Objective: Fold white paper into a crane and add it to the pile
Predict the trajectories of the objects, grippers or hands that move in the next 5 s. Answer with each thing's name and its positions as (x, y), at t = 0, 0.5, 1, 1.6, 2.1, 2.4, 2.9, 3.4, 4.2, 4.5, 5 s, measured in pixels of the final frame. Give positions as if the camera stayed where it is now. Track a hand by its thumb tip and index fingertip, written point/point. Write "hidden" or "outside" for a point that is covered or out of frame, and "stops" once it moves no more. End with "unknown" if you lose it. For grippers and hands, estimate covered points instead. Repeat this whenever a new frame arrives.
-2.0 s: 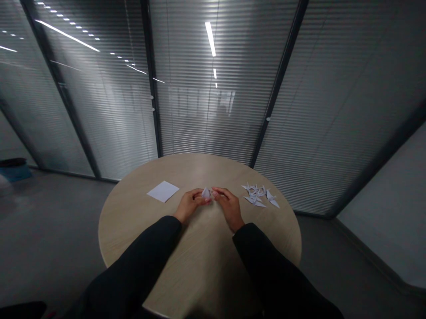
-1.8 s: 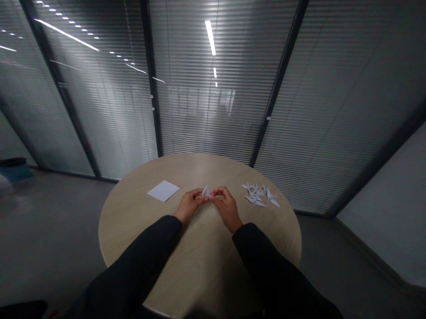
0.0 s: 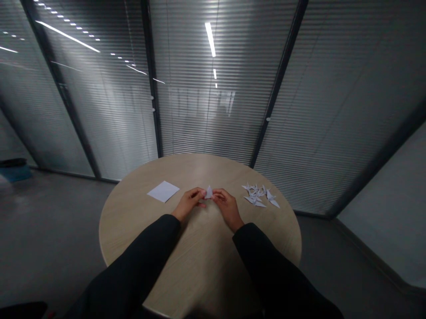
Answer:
left hand: (207, 192)/(207, 196) (208, 193)/(208, 195) (207, 192)/(206, 196) (207, 193)/(202, 194) (207, 194)/(202, 193) (205, 191)/(199, 193) (205, 191)/(201, 192) (208, 197)/(208, 191) stops

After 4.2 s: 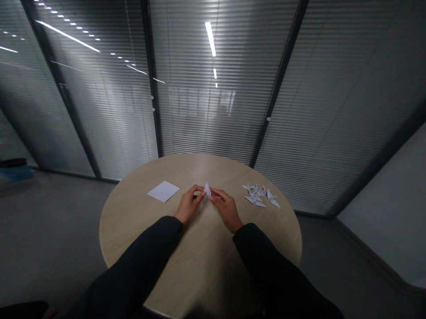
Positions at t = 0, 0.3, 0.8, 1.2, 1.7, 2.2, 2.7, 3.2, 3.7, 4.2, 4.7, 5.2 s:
white folded paper crane: (207, 191) (208, 190) (208, 193) (209, 200) (208, 199) (206, 197) (208, 194) (211, 194) (212, 193) (212, 194) (211, 192) (207, 195)
left hand: (206, 193)/(205, 194) (206, 194)/(204, 195) (207, 195)/(207, 193) (211, 198)/(210, 201) (209, 202)/(206, 202) (206, 199)/(201, 193) (210, 197)/(205, 193) (209, 194)/(206, 193) (206, 193)/(205, 194) (206, 194)/(204, 195) (200, 190)/(199, 191) (201, 189)/(197, 191)
right hand: (210, 197)/(208, 188) (211, 197)/(211, 191) (209, 196)/(211, 197) (211, 195)/(212, 196) (213, 194)/(211, 197) (213, 195)/(211, 198) (213, 194)/(210, 195) (216, 192)/(212, 193) (220, 190)/(217, 192) stops

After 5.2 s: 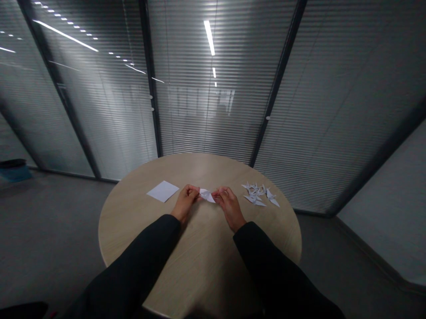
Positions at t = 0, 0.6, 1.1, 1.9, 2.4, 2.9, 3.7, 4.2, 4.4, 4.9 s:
left hand: (201, 188)/(197, 191) (201, 189)/(198, 190) (208, 194)/(205, 195) (207, 194)/(205, 198) (207, 194)/(205, 199) (204, 192)/(203, 199) (200, 187)/(196, 196) (197, 184)/(200, 185) (198, 183)/(196, 175) (206, 197)/(208, 191)
right hand: (220, 188)/(218, 191) (204, 203)/(205, 204) (207, 198)/(207, 205) (213, 195)/(214, 200) (215, 195)/(213, 200) (215, 197)/(214, 203) (222, 196)/(222, 202) (220, 193)/(217, 197) (212, 195)/(210, 196) (213, 192)/(211, 194)

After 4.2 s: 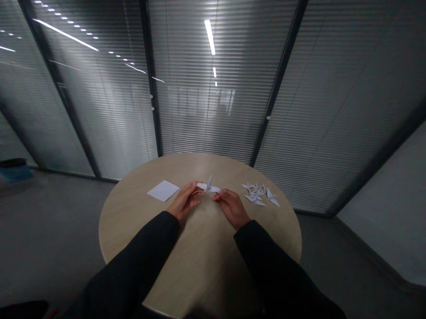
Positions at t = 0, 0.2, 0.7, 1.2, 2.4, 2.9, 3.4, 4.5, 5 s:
white folded paper crane: (209, 188) (204, 187) (203, 192) (210, 197) (208, 201) (206, 196) (206, 197) (202, 206) (202, 205)
left hand: (197, 183)/(200, 184) (198, 182)/(196, 174) (206, 196)/(208, 190) (209, 203)/(206, 187) (209, 196)/(206, 198) (207, 198)/(207, 199) (209, 199)/(207, 183) (206, 207)/(208, 198) (209, 206)/(208, 198)
right hand: (220, 192)/(217, 197) (212, 194)/(210, 195) (214, 192)/(211, 193) (213, 193)/(214, 198) (213, 195)/(210, 192) (209, 196)/(209, 197) (211, 199)/(207, 199) stops

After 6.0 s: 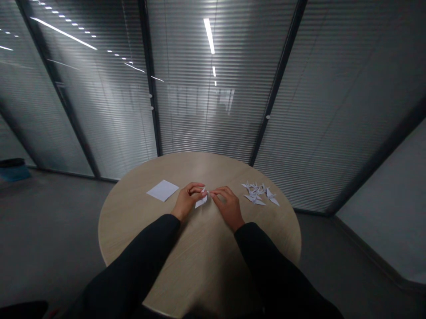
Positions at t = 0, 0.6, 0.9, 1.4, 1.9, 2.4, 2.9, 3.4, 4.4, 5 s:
white folded paper crane: (202, 198) (203, 199) (203, 199) (204, 200) (204, 201) (201, 197) (204, 201) (204, 201) (208, 197) (211, 199)
left hand: (208, 193)/(204, 187) (209, 194)/(206, 187) (209, 194)/(205, 186) (209, 194)/(206, 187) (210, 195)/(204, 188) (205, 191)/(198, 186) (208, 195)/(202, 189) (208, 195)/(203, 189) (208, 192)/(206, 193) (211, 197)/(208, 196)

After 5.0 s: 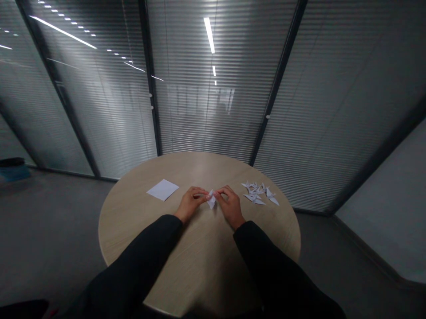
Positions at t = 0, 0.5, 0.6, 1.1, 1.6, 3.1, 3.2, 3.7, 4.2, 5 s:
white folded paper crane: (211, 198) (207, 194) (207, 194) (209, 192) (211, 196) (208, 196) (208, 196) (209, 193) (210, 188) (211, 189)
left hand: (211, 197)/(208, 196) (208, 194)/(205, 194) (207, 193)/(205, 193) (210, 198)/(208, 188) (209, 200)/(205, 186) (208, 194)/(205, 200) (207, 194)/(205, 198) (203, 189)/(200, 194) stops
right hand: (215, 192)/(215, 196) (212, 193)/(210, 189) (209, 196)/(209, 190) (208, 198)/(210, 190) (211, 194)/(212, 194) (211, 197)/(210, 199) (212, 196)/(209, 198) (216, 193)/(215, 198) (221, 190)/(220, 195) (221, 188)/(220, 192)

